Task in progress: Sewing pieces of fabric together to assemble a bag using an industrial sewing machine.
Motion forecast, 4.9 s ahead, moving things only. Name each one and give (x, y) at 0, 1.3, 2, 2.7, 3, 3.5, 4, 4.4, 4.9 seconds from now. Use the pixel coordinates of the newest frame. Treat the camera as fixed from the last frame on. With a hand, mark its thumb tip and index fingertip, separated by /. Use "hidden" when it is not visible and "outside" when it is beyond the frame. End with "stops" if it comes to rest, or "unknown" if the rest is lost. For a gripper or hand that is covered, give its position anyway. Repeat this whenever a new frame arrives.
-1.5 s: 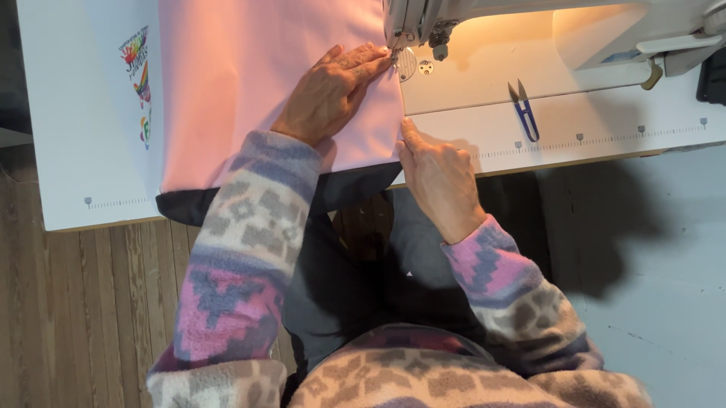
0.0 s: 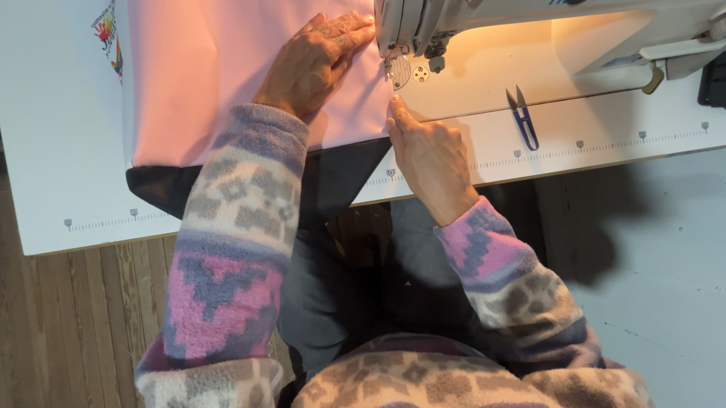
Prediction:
pink and black fabric bag: (250, 85) (254, 81) (247, 70) (244, 68) (244, 63) (241, 76) (234, 75) (226, 71) (231, 76)
white sewing machine reverse lever: (678, 48) (678, 48) (678, 48) (678, 48) (678, 48) (678, 48) (678, 48) (690, 53) (705, 59)
left hand: (356, 47)/(374, 26) (380, 127)/(387, 92) (371, 106)/(382, 72) (368, 91)/(375, 58) (366, 88)/(375, 57) (362, 87)/(372, 55) (362, 89)/(371, 59) (364, 81)/(367, 47) (365, 84)/(370, 43)
right hand: (389, 126)/(395, 98) (429, 131)/(427, 124) (437, 129)/(437, 131) (443, 128)/(439, 128) (443, 128)/(438, 129) (442, 129)/(437, 130) (443, 129)/(438, 129) (516, 108)/(529, 92) (632, 105)/(663, 60)

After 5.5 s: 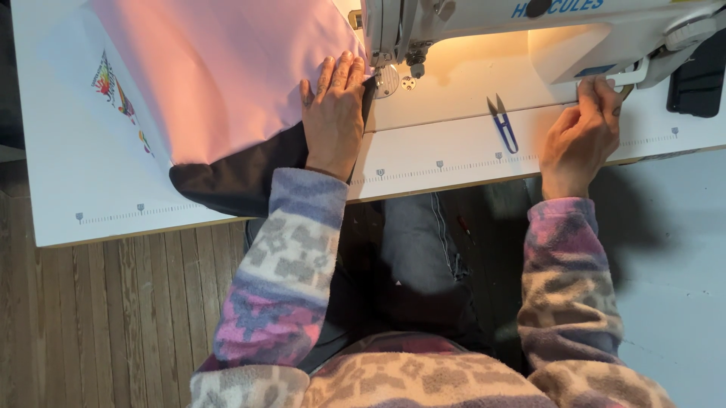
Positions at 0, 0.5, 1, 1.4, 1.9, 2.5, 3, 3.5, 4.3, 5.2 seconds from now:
pink and black fabric bag: (238, 86) (238, 87) (236, 87) (239, 86) (235, 89) (234, 94) (232, 73) (232, 80) (227, 78) (232, 69)
white sewing machine reverse lever: (622, 77) (623, 76) (620, 75) (622, 77) (624, 75) (642, 67) (640, 51) stops
left hand: (360, 90)/(359, 64) (359, 91)/(359, 60) (360, 90)/(358, 63) (359, 90)/(358, 62) (356, 100)/(360, 71) (358, 104)/(355, 77) (358, 108)/(350, 79) (358, 115)/(352, 84) (357, 113)/(351, 84) (354, 112)/(348, 78)
right hand: (583, 109)/(584, 79) (583, 108)/(586, 77) (584, 107)/(584, 77) (582, 110)/(585, 79) (583, 107)/(584, 78) (584, 106)/(617, 67) (575, 114)/(612, 95) (546, 173)/(553, 157) (545, 170)/(552, 153) (549, 152)/(547, 162)

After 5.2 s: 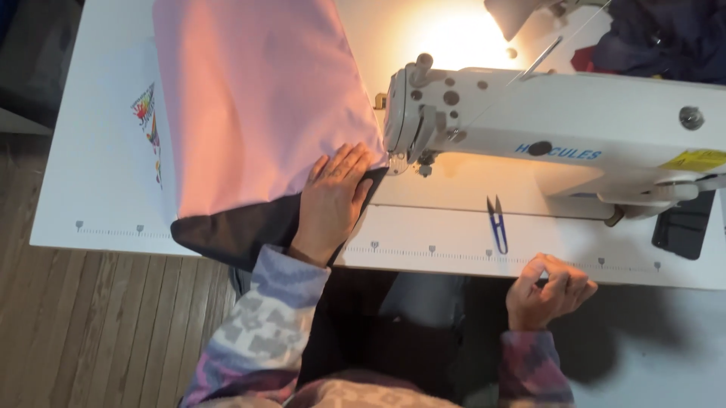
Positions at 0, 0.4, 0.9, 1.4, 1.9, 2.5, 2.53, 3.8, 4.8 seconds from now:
pink and black fabric bag: (263, 125) (245, 154) (118, 228) (124, 214) (108, 195) (99, 199) (100, 199) (89, 185) (85, 198)
blue thread snips: (497, 224) (497, 224) (497, 224) (497, 224) (497, 224) (497, 224) (497, 224) (497, 224) (352, 241)
left hand: (368, 183)/(369, 153) (359, 213)/(358, 187) (248, 210)/(236, 189) (241, 198)/(232, 177) (234, 195)/(223, 173) (230, 188)/(220, 168) (230, 187)/(220, 167) (234, 182)/(221, 162) (218, 204)/(214, 193)
right hand: (543, 257)/(539, 265) (543, 255)/(539, 265) (542, 250)/(544, 254) (403, 256)/(406, 250) (318, 213)/(321, 209) (340, 224)/(341, 205) (334, 233)/(334, 208) (301, 363)/(291, 349) (360, 239)/(359, 248)

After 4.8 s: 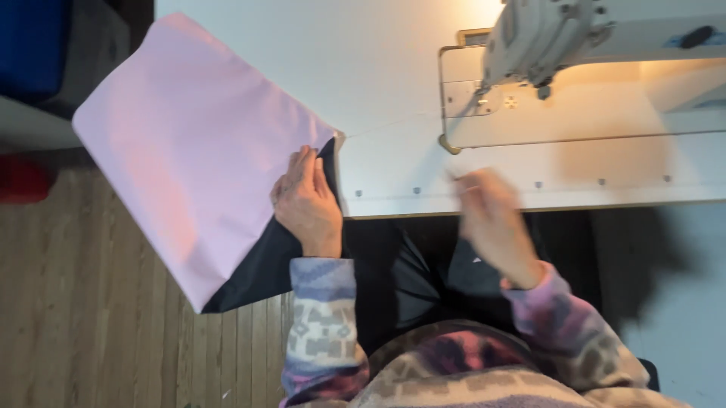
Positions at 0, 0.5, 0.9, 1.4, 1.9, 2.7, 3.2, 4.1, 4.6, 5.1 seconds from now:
pink and black fabric bag: (204, 164) (217, 158) (220, 163) (222, 114) (244, 157) (197, 332) (236, 212) (277, 88) (257, 127) (257, 116)
blue thread snips: (463, 184) (338, 153) (465, 153) (633, 152) (667, 159) (672, 163) (672, 163) (672, 163) (674, 156) (651, 147)
thin white thread tail: hidden hidden hidden hidden hidden hidden hidden (347, 251) (316, 264) (305, 274)
left hand: (319, 162)/(314, 152) (315, 155)/(309, 148) (315, 158)/(310, 149) (301, 141)/(300, 127) (309, 232)/(305, 216) outside unknown
right hand: (471, 181)/(466, 192) (347, 142)/(340, 169) (330, 223)/(332, 237) (615, 169)/(617, 170) (616, 201)/(667, 165) (295, 192)/(278, 145) (426, 200)/(424, 200) (370, 304)/(374, 297) (658, 170)/(675, 161) (617, 161)/(620, 172)

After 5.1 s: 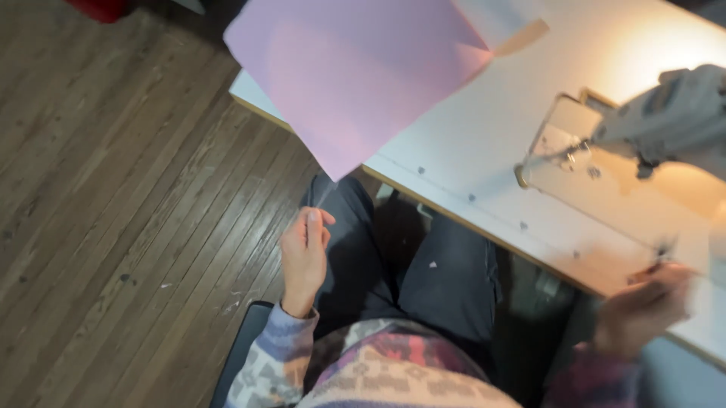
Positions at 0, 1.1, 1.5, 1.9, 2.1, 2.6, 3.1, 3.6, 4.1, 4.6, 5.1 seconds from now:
pink and black fabric bag: (357, 57) (357, 57) (357, 57) (357, 57) (357, 57) (357, 57) (357, 57) (345, 45) (374, 38) (385, 96) (367, 102)
blue thread snips: (659, 261) (339, 182) (399, 220) (448, 252) (500, 254) (638, 260) (626, 258) stops
left hand: (314, 209)/(330, 222) (317, 211)/(328, 221) (237, 242)/(241, 230) (268, 243)/(266, 239) (325, 257)/(320, 235) (330, 240)/(329, 221) (329, 106)/(311, 46) (311, 141)/(332, 101) (294, 120)/(333, 113) (307, 83)/(322, 56) (297, 0)/(292, 1)
right hand: (625, 258)/(622, 269) (342, 173)/(349, 195) (363, 207)/(376, 226) (456, 250)/(460, 268) (557, 268)/(558, 263) (631, 268)/(653, 264) (627, 269)/(662, 275) (627, 256)/(664, 267) (618, 259)/(663, 272) (518, 227)/(548, 218) (396, 216)/(412, 186)

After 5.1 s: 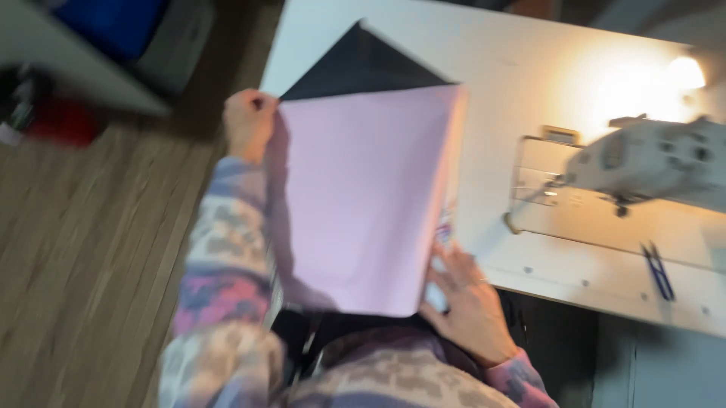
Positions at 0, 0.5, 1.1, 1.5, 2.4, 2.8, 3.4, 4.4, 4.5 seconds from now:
pink and black fabric bag: (363, 181) (343, 154) (340, 134) (339, 114) (349, 92) stops
small metal needle: (517, 57) (517, 57) (501, 69) hidden hidden hidden hidden hidden hidden
left hand: (267, 102)/(263, 104) (373, 126)/(361, 78) (362, 159)/(385, 126) (351, 231)/(358, 193) (420, 204)/(432, 177) (582, 215)/(566, 187) (413, 309)/(411, 296) (535, 313)/(558, 261) (501, 305)/(532, 276)
right hand: (427, 295)/(434, 259) (475, 215)/(480, 193) (500, 73)/(506, 67) (501, 65)/(506, 61) (437, 273)/(436, 261) outside (684, 393)/(678, 387) (641, 362)/(636, 358) (636, 363)/(631, 359)

